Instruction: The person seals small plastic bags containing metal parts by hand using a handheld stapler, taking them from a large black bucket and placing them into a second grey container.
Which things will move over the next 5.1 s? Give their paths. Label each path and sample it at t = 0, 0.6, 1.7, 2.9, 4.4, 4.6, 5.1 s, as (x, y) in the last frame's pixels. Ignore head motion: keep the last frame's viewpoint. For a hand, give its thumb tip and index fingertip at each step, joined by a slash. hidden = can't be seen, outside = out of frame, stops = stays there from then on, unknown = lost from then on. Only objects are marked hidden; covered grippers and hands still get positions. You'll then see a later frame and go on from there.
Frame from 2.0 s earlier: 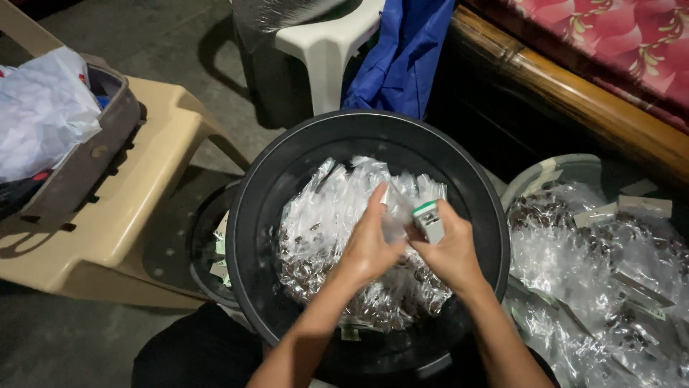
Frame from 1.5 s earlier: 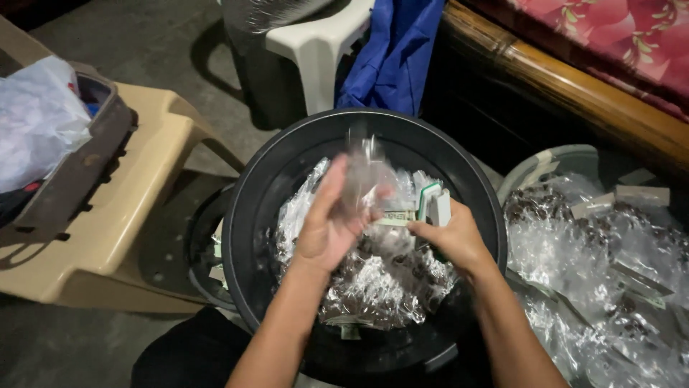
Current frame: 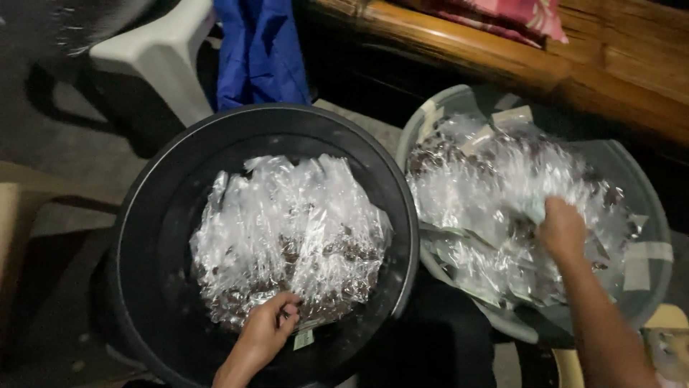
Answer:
green and white stapler: (535, 210) (518, 198) (496, 192) (336, 187) (339, 176) (332, 184) (344, 178)
small clear bag of dark parts: hidden hidden hidden hidden (244, 156) (255, 168) (295, 191)
left hand: (295, 315)/(301, 301) (290, 313)/(292, 299) (299, 313)/(307, 317) (295, 295)/(289, 291) (249, 172)/(231, 175) (251, 173)/(239, 182) (294, 220)/(276, 210)
right hand: (548, 222)/(552, 214) (521, 212)/(521, 185) (495, 215)/(490, 167) (319, 216)/(331, 195) (305, 202)/(322, 184) (306, 197)/(313, 186) (307, 192)/(321, 182)

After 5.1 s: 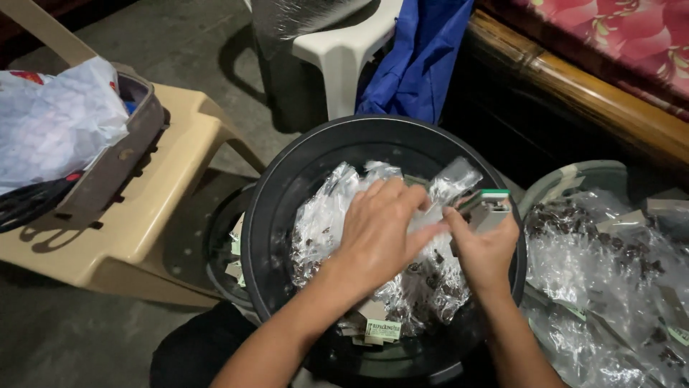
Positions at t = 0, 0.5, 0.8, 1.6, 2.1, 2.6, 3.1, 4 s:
green and white stapler: (487, 208) (479, 221) (476, 221) (475, 199) (475, 197) (499, 197) (480, 204) (454, 218)
green printed label card: (425, 185) (423, 196) (422, 204) (432, 236) (421, 195) (451, 192) (429, 204) hidden
small clear bag of dark parts: (439, 203) (413, 243) (410, 236) (430, 259) (414, 228) (434, 224) (419, 237) hidden
small clear bag of dark parts: hidden hidden hidden hidden hidden hidden (387, 174) (414, 219)
left hand: (438, 227)/(424, 212) (429, 209)/(443, 199) (438, 233)/(437, 203) (440, 246)/(437, 240) (420, 212)/(418, 191) (327, 230)/(332, 235) (385, 199)/(372, 184) (423, 218)/(413, 183)
right hand: (443, 208)/(461, 204) (440, 224)/(460, 210) (442, 220)/(458, 204) (464, 182)/(463, 202) (433, 200)/(446, 189) (466, 196)/(490, 192) (442, 215)/(464, 203) (420, 232)/(436, 219)

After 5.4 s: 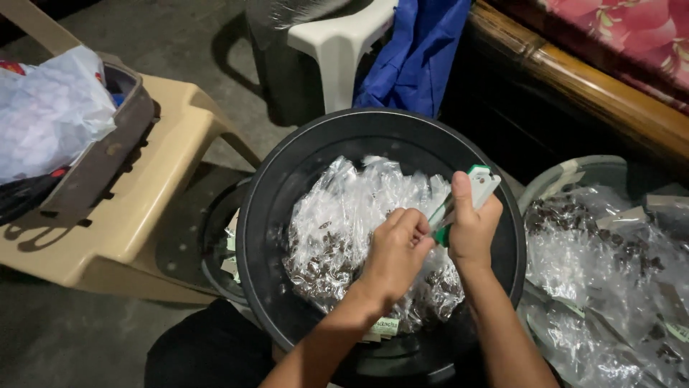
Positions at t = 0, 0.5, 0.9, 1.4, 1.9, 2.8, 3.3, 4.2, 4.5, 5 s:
green and white stapler: (469, 197) (502, 187) (516, 198) (524, 199) (504, 201) (477, 205) (477, 214) (505, 203) (490, 203) (486, 194)
green printed label card: (426, 232) (400, 199) (471, 179) (474, 180) (446, 190) (430, 201) (419, 209) (429, 216) (437, 222) (429, 232)
small clear bag of dark parts: (431, 264) (412, 230) (450, 212) (455, 216) (434, 227) hidden hidden hidden hidden hidden
small clear bag of dark parts: hidden hidden hidden (362, 200) (366, 154) (430, 191) (421, 229) (434, 247) (438, 255) (434, 267)
left hand: (431, 241)/(426, 233) (400, 212)/(395, 202) (399, 159)/(401, 156) (363, 201)/(357, 207) (363, 167)/(356, 166) (443, 231)/(428, 196) (445, 214)/(449, 187) (429, 226)/(429, 213) (441, 232)/(437, 221) (434, 239)/(428, 230)
right hand: (457, 178)/(456, 204) (467, 182)/(486, 188) (481, 196)/(502, 192) (486, 198)/(504, 193) (461, 211)/(481, 200) (439, 214)/(459, 204) (431, 216)/(453, 203) (504, 178)/(498, 186) (493, 180)/(475, 191) (474, 174)/(474, 199)

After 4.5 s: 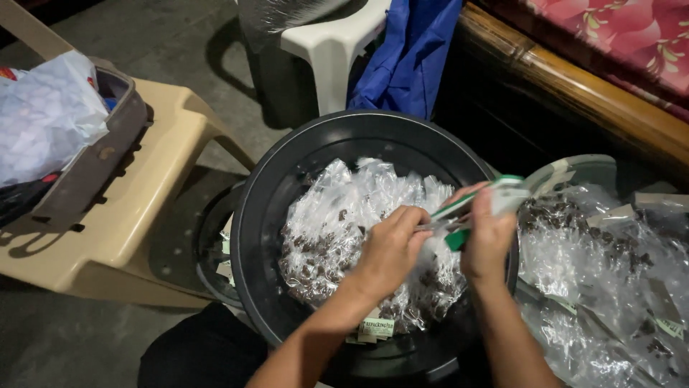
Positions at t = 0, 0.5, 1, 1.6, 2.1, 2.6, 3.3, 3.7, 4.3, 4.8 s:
green and white stapler: (482, 206) (478, 197) (470, 202) (491, 194) (459, 213) (419, 231) (441, 218) (439, 216) (439, 218) (430, 218)
green printed label card: (431, 226) (423, 236) (423, 233) (407, 229) (407, 203) (397, 227) (391, 225) (401, 239) (402, 235) (396, 246)
small clear bag of dark parts: (433, 259) (428, 270) (427, 266) (411, 263) (403, 241) (399, 262) (374, 204) (402, 264) (399, 269) (381, 243)
left hand: (435, 235)/(431, 225) (428, 243)/(422, 234) (423, 251)/(412, 239) (407, 246)/(390, 227) (406, 215)/(380, 198) (386, 232)/(386, 202) (410, 247)/(384, 208) (390, 249)/(389, 248) (396, 245)/(400, 239) (381, 230)/(378, 215)
right hand: (484, 183)/(468, 195) (466, 178)/(466, 202) (463, 184)/(454, 199) (455, 180)/(468, 188) (423, 222)/(443, 214) (402, 228)/(413, 223) (408, 228)/(422, 216) (418, 237)/(426, 226) (406, 233)/(420, 225) (411, 243)/(421, 231)

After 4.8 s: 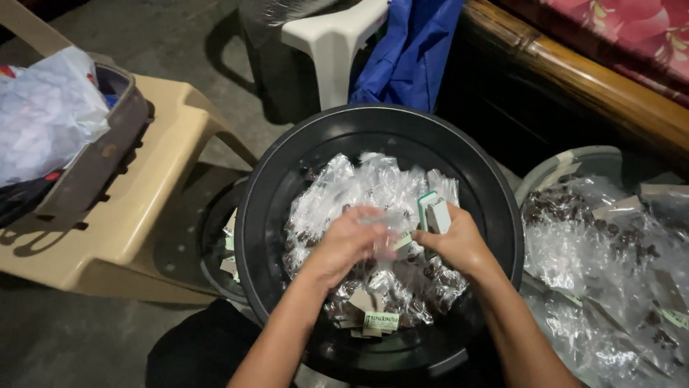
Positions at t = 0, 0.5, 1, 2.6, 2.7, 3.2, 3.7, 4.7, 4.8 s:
green and white stapler: (434, 213) (445, 215) (525, 212) hidden hidden (433, 201) (525, 186) (484, 197) (493, 197)
green printed label card: (401, 241) (400, 245) (482, 226) hidden hidden hidden hidden hidden hidden
small clear bag of dark parts: (385, 239) (389, 291) (451, 273) hidden hidden hidden hidden hidden hidden
green printed label card: hidden hidden hidden hidden hidden (399, 174) (471, 168) (423, 176) (432, 177)
small clear bag of dark parts: hidden hidden hidden hidden hidden hidden (333, 202) (429, 198) (431, 207)
left hand: (386, 226)/(382, 211) (400, 258)/(404, 247) (420, 321)/(422, 302) (365, 303)/(366, 299) (368, 298)/(366, 291) (403, 199)/(406, 184) (327, 196)/(332, 198) (436, 234)/(405, 211) (435, 247)/(399, 204)
right hand: (415, 238)/(425, 227) (416, 236)/(433, 216) (494, 232)/(505, 212) (594, 336)/(600, 295) (567, 323)/(573, 282) (409, 207)/(421, 191) (488, 183)/(512, 178) (439, 199)/(459, 195) (448, 197)/(469, 191)

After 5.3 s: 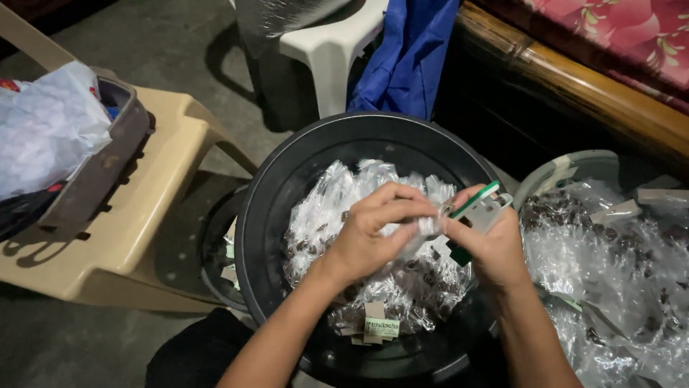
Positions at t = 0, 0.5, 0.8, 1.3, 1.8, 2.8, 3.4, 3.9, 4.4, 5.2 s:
green and white stapler: (477, 213) (508, 201) (470, 196) (471, 199) (503, 189) (532, 190) (496, 196) (489, 205) (481, 207) (455, 193)
green printed label card: (421, 203) (417, 221) (423, 235) (419, 203) (445, 190) (460, 205) (444, 201) (433, 201) (420, 201) (421, 239)
small clear bag of dark parts: (415, 239) (421, 255) (423, 265) (403, 239) (426, 219) (445, 235) hidden hidden hidden hidden
small clear bag of dark parts: hidden hidden hidden hidden (325, 198) (388, 185) (423, 205) (426, 229) (414, 239) (426, 271)
left hand: (426, 227)/(437, 210) (415, 233)/(416, 218) (433, 244)/(430, 235) (419, 216)/(412, 204) (334, 212)/(322, 193) (383, 192)/(381, 189) (415, 233)/(401, 210) (414, 216)/(437, 209) (409, 220)/(420, 204) (430, 246)/(424, 242)
right hand: (434, 223)/(453, 208) (499, 181)/(498, 180) (458, 184)/(457, 202) (432, 208)/(446, 194) (467, 193)/(483, 192) (474, 209)/(496, 194) (452, 204)/(465, 196) (443, 212)/(458, 202) (436, 213)/(452, 204) (440, 181)/(444, 199)

